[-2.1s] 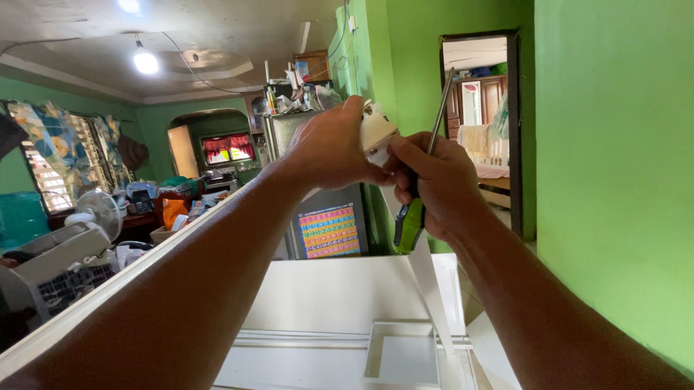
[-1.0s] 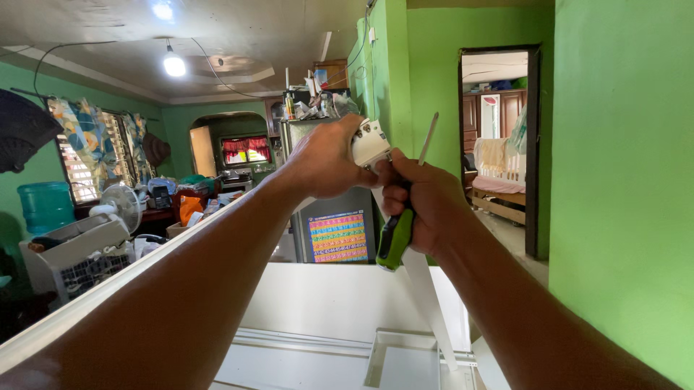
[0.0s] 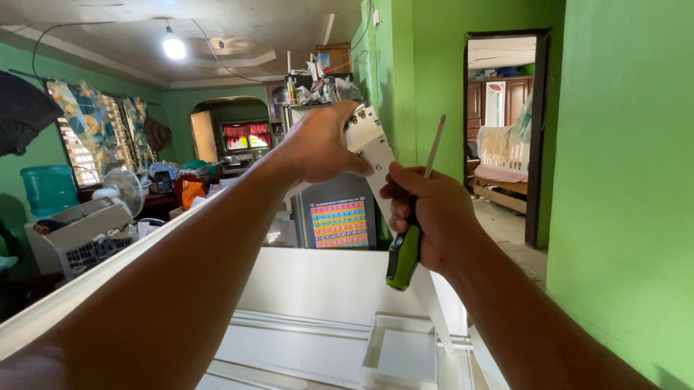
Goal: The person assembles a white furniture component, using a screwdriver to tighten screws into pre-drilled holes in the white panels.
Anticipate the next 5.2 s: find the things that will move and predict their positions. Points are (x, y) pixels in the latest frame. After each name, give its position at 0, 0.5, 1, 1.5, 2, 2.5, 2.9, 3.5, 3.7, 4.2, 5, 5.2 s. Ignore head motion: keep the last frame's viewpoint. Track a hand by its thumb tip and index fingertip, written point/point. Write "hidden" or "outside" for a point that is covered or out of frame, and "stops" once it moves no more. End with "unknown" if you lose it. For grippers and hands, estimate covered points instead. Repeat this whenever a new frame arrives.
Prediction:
green and black screwdriver: (411, 233) (441, 304) outside outside outside outside outside outside outside outside outside outside
long white furniture rail: (146, 247) (161, 269) (165, 316) (174, 342) (215, 303) (239, 282) (224, 289) (216, 295) (212, 297) (205, 311) (207, 306) (206, 303)
white hollow furniture post: (425, 271) (406, 240) (416, 302) (409, 325) (424, 325) (426, 325) (421, 324) (422, 317) (420, 320) (419, 328) (423, 322) (423, 320)
left hand: (367, 174)/(361, 130) (385, 215)/(369, 158) (392, 275)/(383, 196) (397, 301)/(392, 211) (396, 301)/(387, 214) (386, 302)/(376, 216) (383, 298)/(371, 216) (385, 297)/(368, 222) (386, 299)/(373, 218) (385, 306)/(374, 221) (383, 304)/(373, 216) (380, 296)/(369, 215)
right hand: (395, 166)/(397, 180) (417, 234)/(423, 250) (455, 295)/(462, 314) (487, 385)/outside outside outside outside outside outside outside outside outside

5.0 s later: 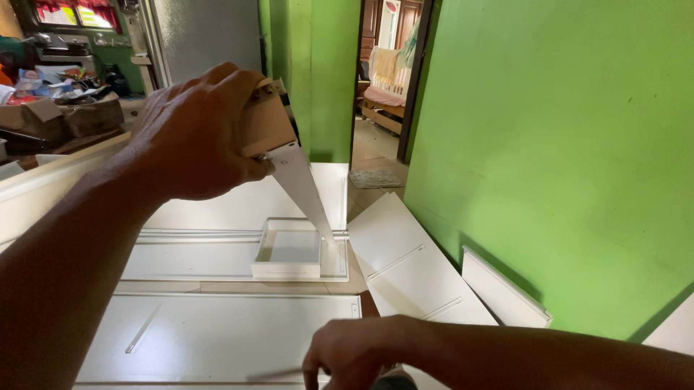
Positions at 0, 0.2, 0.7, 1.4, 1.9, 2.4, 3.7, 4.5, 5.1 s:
green and black screwdriver: (295, 372) (351, 341) (307, 258) (308, 237) (308, 230) (306, 236) (300, 225) (322, 201) (325, 190)
long white furniture rail: (65, 173) (61, 172) (33, 152) (45, 150) (42, 154) (28, 163) (19, 168) (6, 161) (34, 142)
white hollow furniture post: (304, 190) (304, 189) (292, 172) (289, 160) (297, 156) (303, 155) (302, 153) (302, 146) (299, 134)
left hand: (270, 176)/(260, 93) (267, 171)/(256, 94) (251, 138)/(247, 71) (277, 119)/(273, 54) (273, 124)/(274, 66) (275, 128)/(276, 63) (277, 121)/(273, 61) (271, 110)/(270, 49) (269, 99)/(262, 36)
right hand: outside (329, 343)/(303, 328) (279, 228)/(259, 222) (297, 185)/(284, 197) (299, 185)/(283, 200) (302, 193)/(285, 206) (312, 190)/(271, 188) (337, 171)/(309, 207) (325, 161)/(310, 192)

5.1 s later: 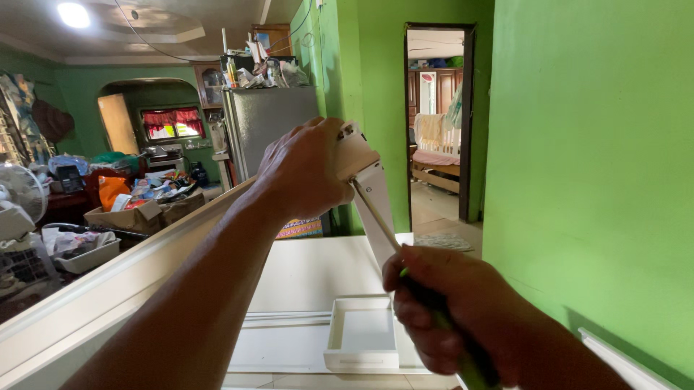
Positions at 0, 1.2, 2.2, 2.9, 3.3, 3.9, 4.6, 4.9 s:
green and black screwdriver: (416, 284) (440, 253) (447, 255) (436, 247) (434, 240) (432, 238) (438, 249) (425, 248)
long white furniture rail: (152, 260) (194, 232) (177, 241) (177, 238) (180, 235) (182, 232) (180, 228) (176, 231)
white hollow furniture post: (377, 222) (383, 229) (378, 238) (378, 235) stops
left hand: (347, 193)/(338, 138) (391, 190)/(349, 137) (391, 184)/(349, 135) (390, 180)/(345, 134) (384, 183)/(343, 133) (379, 179)/(342, 132) stops
right hand: (413, 251)/(400, 287) (457, 234)/(427, 268) (470, 246)/(433, 267) (460, 241)/(411, 264) (433, 251)/(429, 258) (440, 252)/(432, 257) (467, 238)/(438, 266) (450, 252)/(427, 280)

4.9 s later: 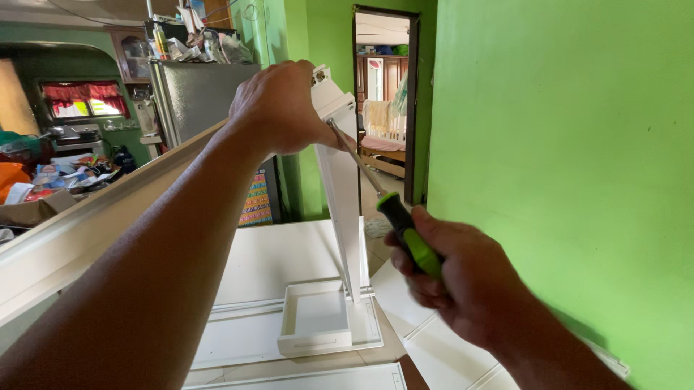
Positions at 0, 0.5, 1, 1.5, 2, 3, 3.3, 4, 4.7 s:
green and black screwdriver: (396, 213) (405, 216) (409, 212) (410, 215) (403, 211) (398, 224) (400, 221) (396, 219) (409, 200)
long white furniture rail: (125, 197) (124, 199) (121, 202) (122, 202) (109, 207) (113, 208) (114, 207) (121, 201) (125, 199)
right hand: (420, 215)/(397, 244) (431, 206)/(394, 234) (447, 206)/(400, 238) (432, 213)/(406, 231) (404, 230)/(405, 222) (426, 238)/(384, 243) (430, 230)/(393, 238) (423, 213)/(392, 245) (423, 214)/(418, 239)

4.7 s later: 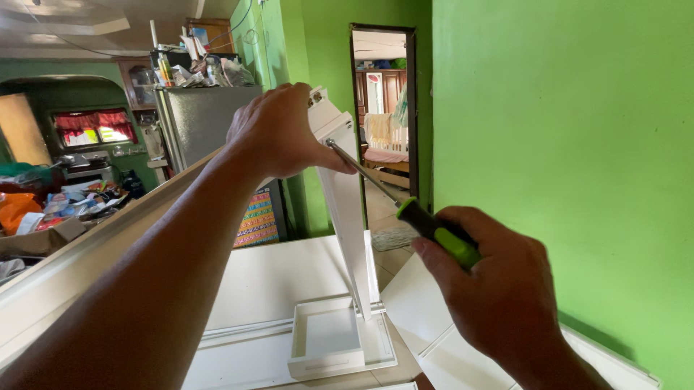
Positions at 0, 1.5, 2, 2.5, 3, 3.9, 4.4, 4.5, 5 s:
green and black screwdriver: (414, 214) (402, 224) (410, 230) (404, 247) (401, 258) (408, 255) (412, 260) (414, 261) (412, 265)
long white furniture rail: (136, 227) (135, 226) (133, 229) (134, 228) (131, 232) (139, 233) (145, 233) stops
small metal screw: (330, 142) (323, 154) (329, 156) (331, 155) (333, 158) (333, 161) (337, 163) (338, 166) (335, 170)
left hand: (350, 173)/(305, 116) (345, 182)/(308, 121) (350, 185)/(311, 124) (353, 180)/(313, 123) (356, 183)/(314, 125) (344, 183)/(311, 136) (341, 181)/(309, 129) (343, 183)/(307, 115) (342, 186)/(311, 111)
right hand: (429, 228)/(425, 252) (421, 234)/(421, 247) (418, 250)/(433, 251) (437, 244)/(411, 281) (427, 251)/(404, 307) (451, 245)/(427, 284) (435, 242)/(429, 284) (440, 247)/(435, 288) (446, 253)/(423, 292)

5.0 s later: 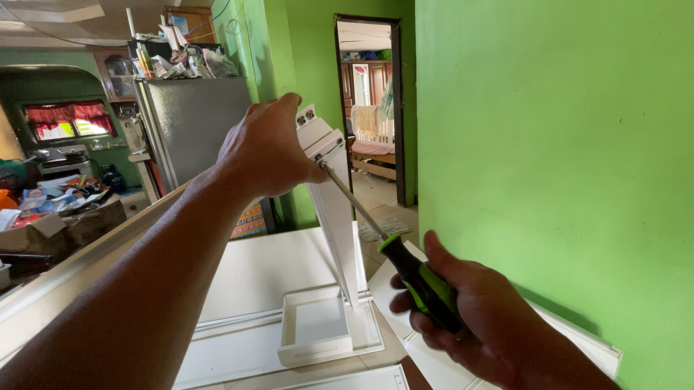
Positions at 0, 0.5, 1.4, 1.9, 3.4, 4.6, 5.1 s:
green and black screwdriver: (399, 256) (396, 261) (386, 152) (394, 175) (334, 177) (317, 231) (337, 261)
long white furniture rail: (128, 236) (129, 236) (98, 265) (98, 269) (10, 379) outside outside
white hollow furniture post: (337, 222) (338, 225) (334, 232) (333, 230) (337, 277) (281, 247) (298, 276)
left hand: (328, 179)/(295, 104) (326, 181)/(303, 141) (323, 188)/(300, 143) (321, 190)/(303, 146) (314, 243)/(315, 177) outside/(357, 319) outside
right hand: (432, 243)/(410, 281) (414, 251)/(400, 279) (327, 174)/(355, 176) (343, 190)/(371, 192) (299, 202)/(294, 191) (284, 269)/(305, 260) (300, 303)/(306, 268)

